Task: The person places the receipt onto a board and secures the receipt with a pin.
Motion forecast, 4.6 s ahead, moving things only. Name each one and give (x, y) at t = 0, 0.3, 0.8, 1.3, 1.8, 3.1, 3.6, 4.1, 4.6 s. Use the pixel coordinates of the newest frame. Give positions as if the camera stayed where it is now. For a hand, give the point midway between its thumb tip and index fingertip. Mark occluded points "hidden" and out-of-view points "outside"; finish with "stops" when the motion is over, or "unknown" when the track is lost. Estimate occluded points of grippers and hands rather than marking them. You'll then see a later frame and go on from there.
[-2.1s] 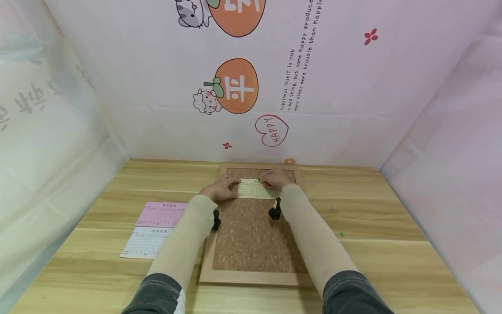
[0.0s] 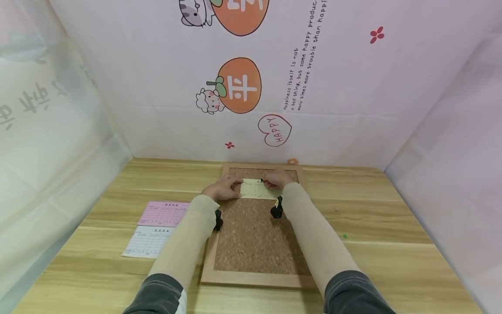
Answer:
right hand: (270, 181) (270, 180) (270, 181) (269, 180) (270, 181) (273, 181) (269, 182) (273, 182) (280, 188)

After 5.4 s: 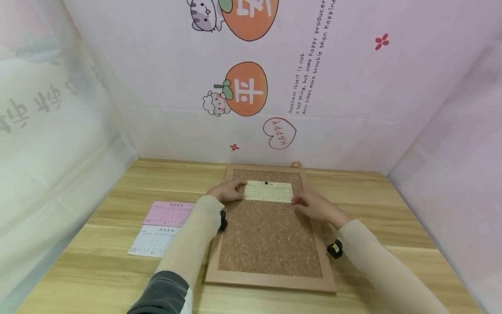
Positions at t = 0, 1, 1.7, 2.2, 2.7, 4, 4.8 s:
left hand: (251, 189) (251, 189) (251, 189) (251, 187) (248, 184) (228, 184) (205, 187)
right hand: (298, 203) (314, 213) stops

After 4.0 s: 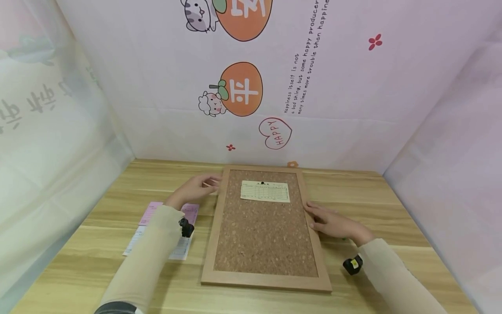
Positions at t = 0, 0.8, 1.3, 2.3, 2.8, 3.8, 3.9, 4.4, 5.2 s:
left hand: (224, 184) (201, 187) (184, 192) (162, 200) (157, 205) stops

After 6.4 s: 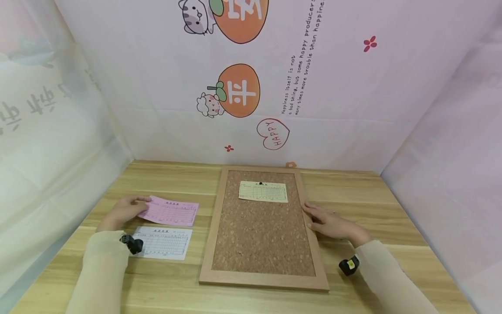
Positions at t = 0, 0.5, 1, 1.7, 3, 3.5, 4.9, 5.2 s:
pink receipt: (169, 212) (170, 210) (172, 206) (172, 201) (174, 193) (179, 190) (202, 190) (208, 190)
left hand: (154, 204) (155, 201) (155, 198) (155, 195) (161, 188) (167, 185) (190, 183) (197, 184)

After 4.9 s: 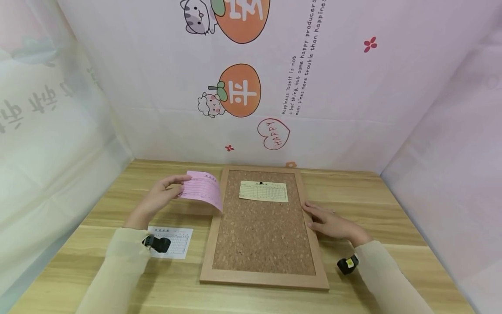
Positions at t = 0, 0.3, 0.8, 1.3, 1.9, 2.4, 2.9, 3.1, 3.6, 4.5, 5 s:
pink receipt: (202, 189) (208, 190) (221, 193) (230, 194) (237, 193) (242, 192) (247, 192) (249, 193) (249, 196) (252, 199) (255, 202)
left hand: (191, 182) (198, 184) (212, 187) (220, 187) (228, 186) (233, 186) (238, 185) (238, 185) (233, 187) (233, 189) (235, 194)
right hand: (310, 214) (311, 214) (309, 212) (305, 208) (289, 208) (278, 203) (272, 204) (274, 205) (279, 199) (284, 206) (286, 208)

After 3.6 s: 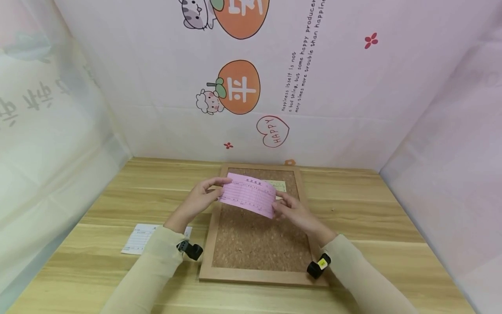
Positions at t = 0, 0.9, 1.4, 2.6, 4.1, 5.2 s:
pink receipt: (249, 194) (251, 197) (254, 200) (261, 207) (263, 212) (263, 212)
left hand: (232, 185) (232, 188) (234, 192) (240, 203) stops
right hand: (278, 197) (283, 204) (286, 206) (294, 211) (295, 215) (295, 215)

